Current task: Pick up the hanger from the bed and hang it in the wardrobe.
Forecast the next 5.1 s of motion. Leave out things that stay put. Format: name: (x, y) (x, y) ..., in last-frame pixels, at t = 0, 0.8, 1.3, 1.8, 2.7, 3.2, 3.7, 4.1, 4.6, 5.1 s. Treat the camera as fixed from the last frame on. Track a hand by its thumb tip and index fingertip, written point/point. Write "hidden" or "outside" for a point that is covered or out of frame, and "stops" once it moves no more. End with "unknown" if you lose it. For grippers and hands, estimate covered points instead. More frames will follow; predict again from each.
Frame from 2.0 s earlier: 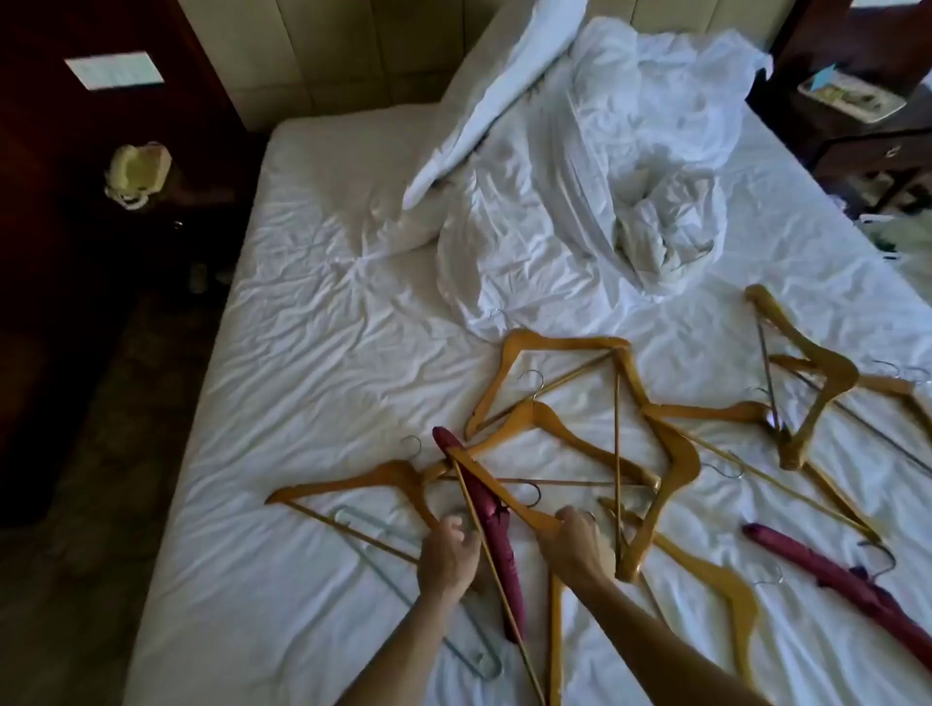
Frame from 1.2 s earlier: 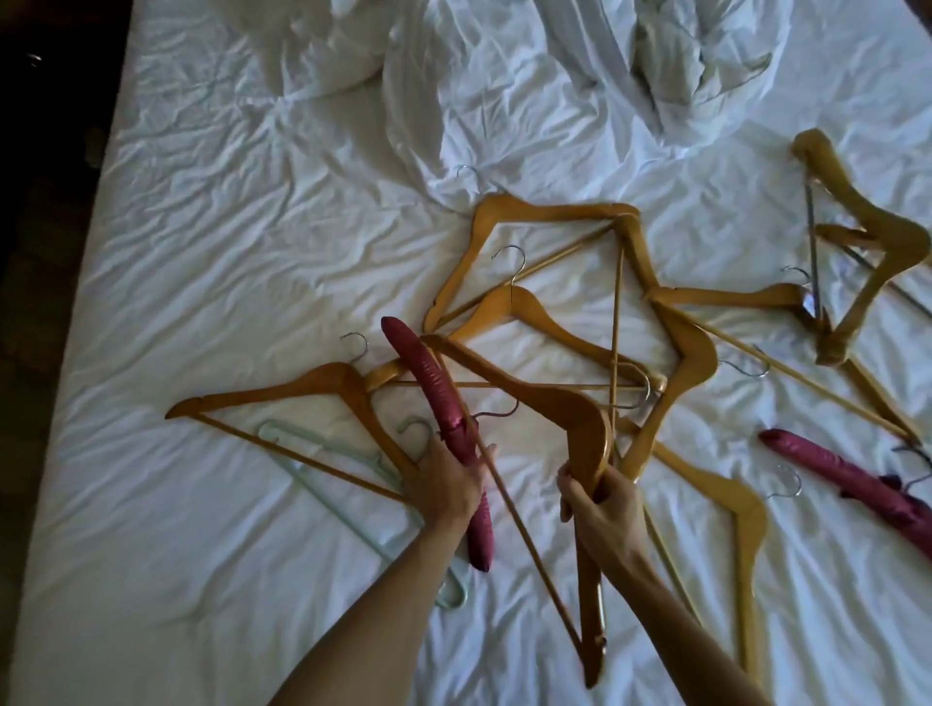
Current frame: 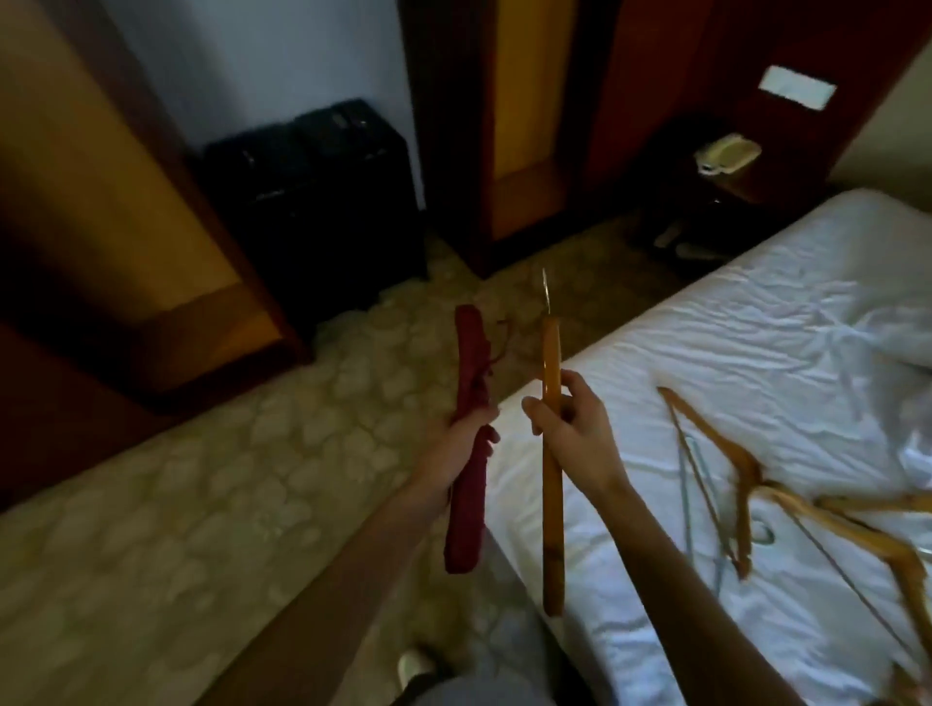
burgundy padded hanger: (470, 422) outside outside outside outside outside outside hidden hidden hidden
honey-brown wooden hanger: (552, 415) (47, 329) outside outside outside outside outside hidden hidden hidden
left hand: (500, 414)/(500, 437) outside/(12, 342) outside outside outside outside (6, 20)/(18, 36) (133, 233)/(126, 236) (144, 368)/(134, 366) (212, 407)/(200, 406)
right hand: (528, 401)/(535, 383) outside outside outside outside outside outside (132, 228)/(130, 235) (60, 432)/(57, 429) (152, 512)/(156, 506)

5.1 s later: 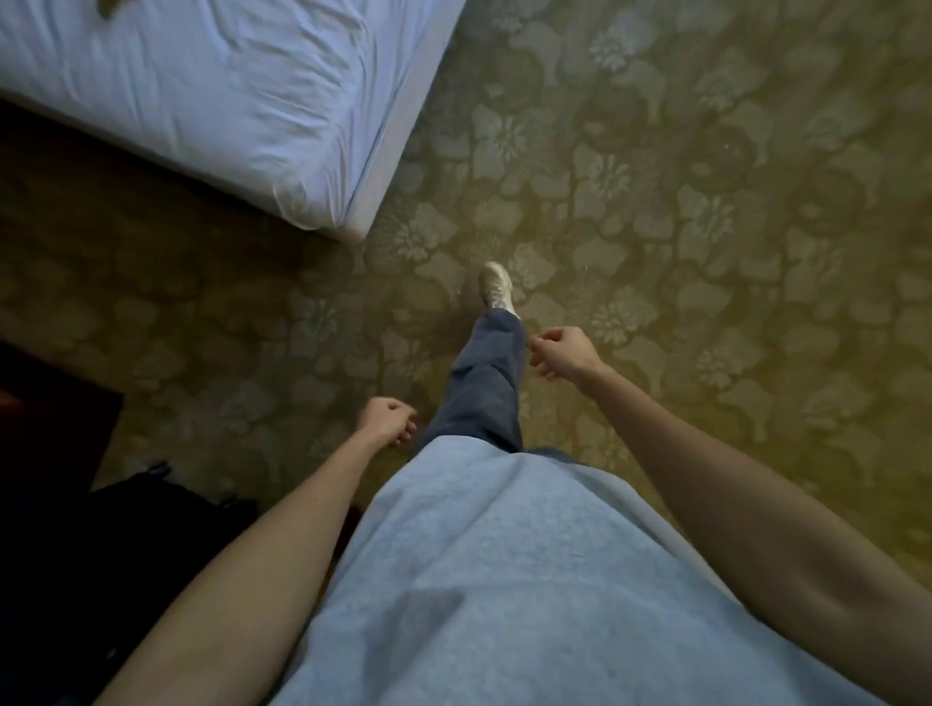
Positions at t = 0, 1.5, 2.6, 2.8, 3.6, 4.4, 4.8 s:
reddish-brown wooden hanger: hidden outside outside outside outside (533, 589) outside
pale green plastic hanger: hidden outside outside outside outside (359, 641) outside
left hand: (410, 412)/(416, 423) outside outside outside outside (447, 627)/(449, 629) outside
right hand: (535, 343)/(529, 352) outside outside outside outside (378, 628)/(395, 588) outside

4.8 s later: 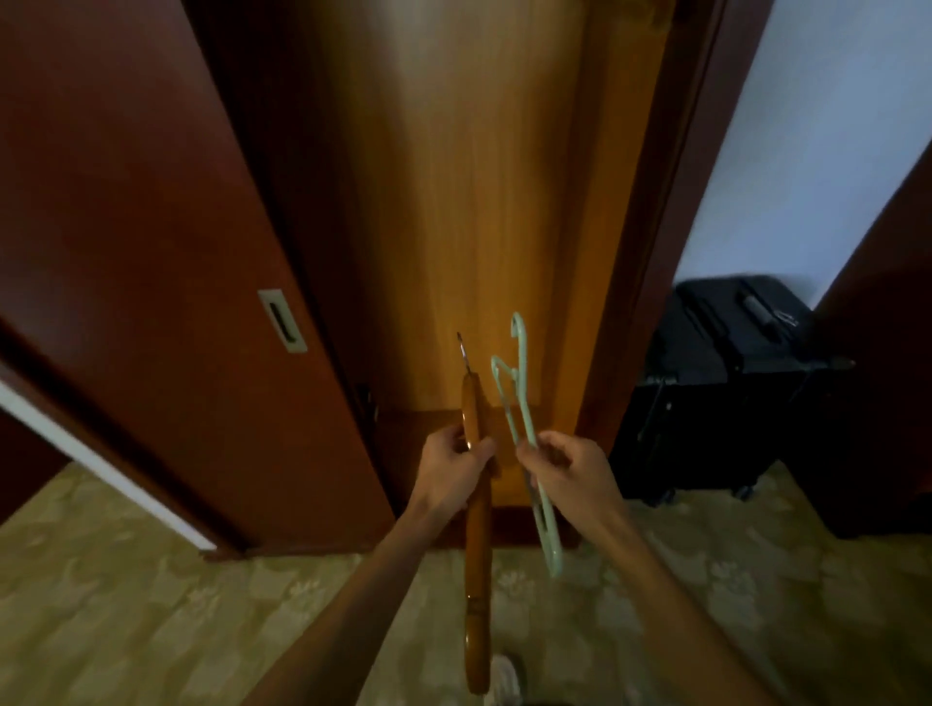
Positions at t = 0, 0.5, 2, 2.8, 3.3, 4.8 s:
reddish-brown wooden hanger: (476, 473) (423, 220) outside (586, 35) hidden hidden
pale green plastic hanger: (527, 437) (468, 204) outside hidden hidden hidden
left hand: (495, 441)/(499, 450) (439, 199)/(442, 216) outside (539, 254)/(539, 259) (504, 455)/(498, 453) outside
right hand: (517, 443)/(516, 456) (462, 209)/(461, 218) outside (547, 219)/(543, 224) (515, 500)/(505, 504) outside

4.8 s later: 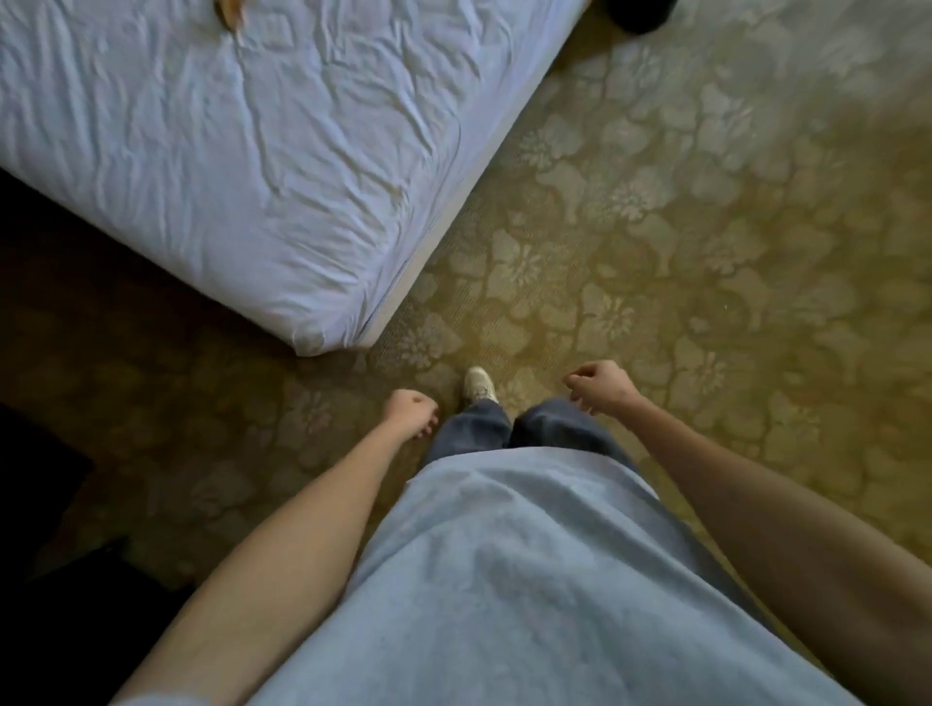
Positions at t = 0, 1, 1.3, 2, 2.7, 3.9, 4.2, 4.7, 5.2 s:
light yellow wooden hanger: hidden outside outside outside outside (474, 12) (580, 275) outside hidden
burgundy padded hanger: hidden outside outside outside outside outside (484, 183) outside hidden
left hand: (431, 408)/(436, 420) (476, 74)/(487, 75) (466, 2)/(475, 7) outside outside outside (528, 284)/(533, 296) outside unknown
right hand: (573, 379)/(569, 388) outside outside outside outside outside (541, 195)/(469, 248) outside unknown

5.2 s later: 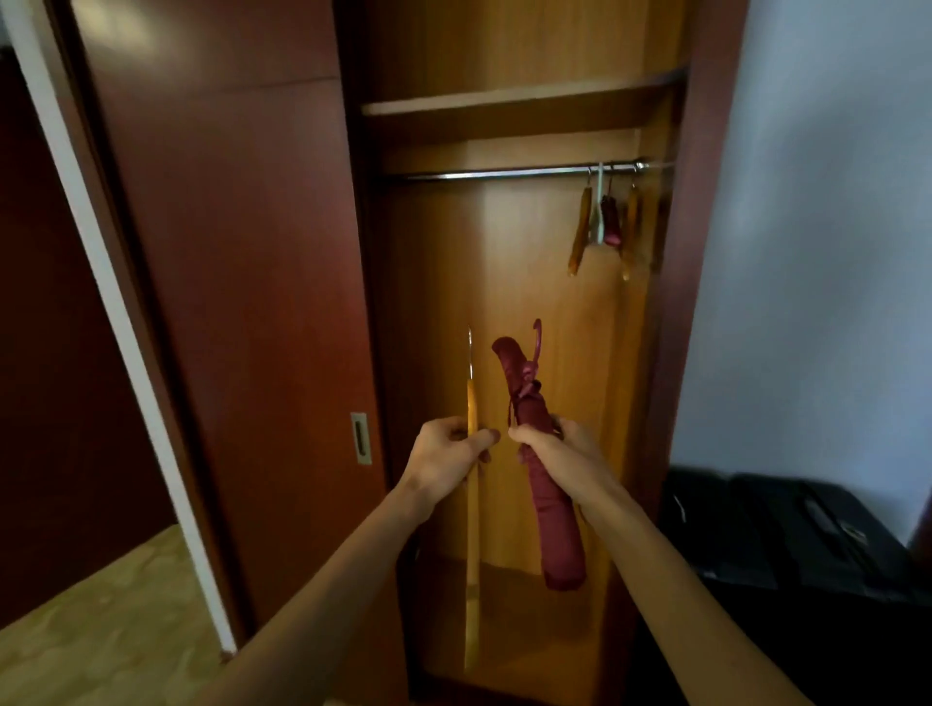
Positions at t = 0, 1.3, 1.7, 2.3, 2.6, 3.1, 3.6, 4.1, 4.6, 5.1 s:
light yellow wooden hanger: (472, 473) (539, 225) (550, 231) (547, 221) (552, 221) hidden hidden hidden hidden hidden
burgundy padded hanger: (537, 444) (566, 222) (581, 219) (559, 218) (565, 223) hidden hidden hidden hidden hidden
left hand: (496, 431)/(491, 445) (546, 196)/(547, 207) (563, 208)/(563, 218) (549, 237)/(554, 243) (536, 336)/(540, 337) (520, 567)/(515, 568) outside outside outside unknown
right hand: (511, 427)/(515, 430) (549, 198)/(554, 208) (567, 202)/(567, 214) (550, 231)/(557, 236) (556, 292)/(554, 302) (543, 603)/(536, 612) outside outside outside unknown

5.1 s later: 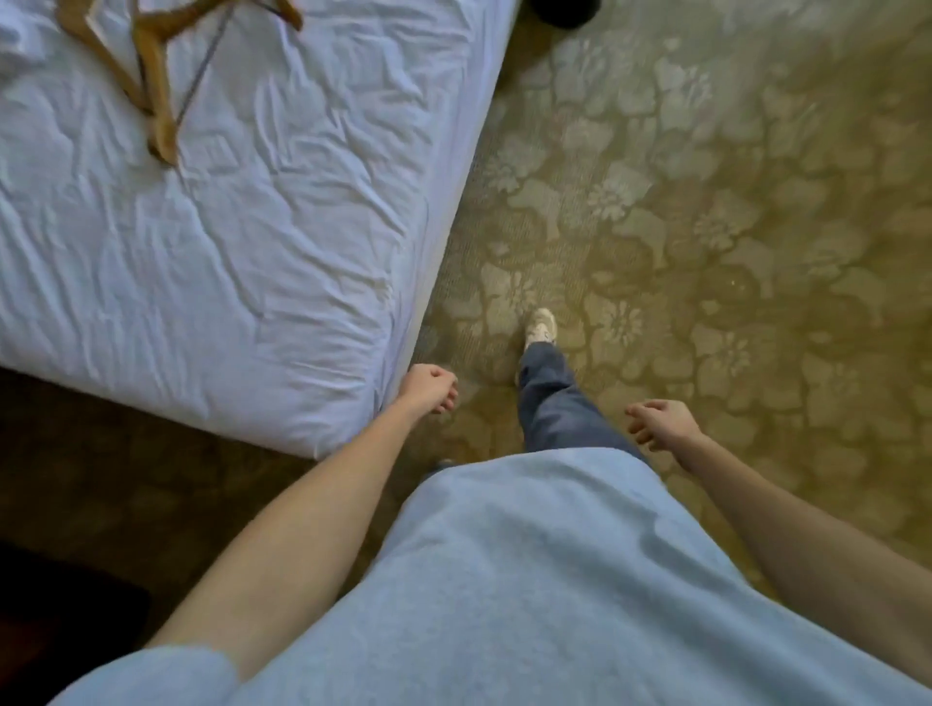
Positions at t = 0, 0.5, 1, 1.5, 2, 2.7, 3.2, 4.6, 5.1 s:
wide-shouldered wooden hanger: hidden outside outside outside outside outside outside (487, 475) outside
brown wooden hanger: hidden hidden outside outside outside outside outside (399, 391) outside
left hand: (448, 380)/(455, 390) (445, 215)/(448, 217) (398, 15)/(407, 24) outside outside outside outside (488, 433)/(490, 437) outside
right hand: (634, 411)/(630, 422) (600, 134)/(597, 150) outside outside outside outside outside (442, 400)/(445, 383) outside

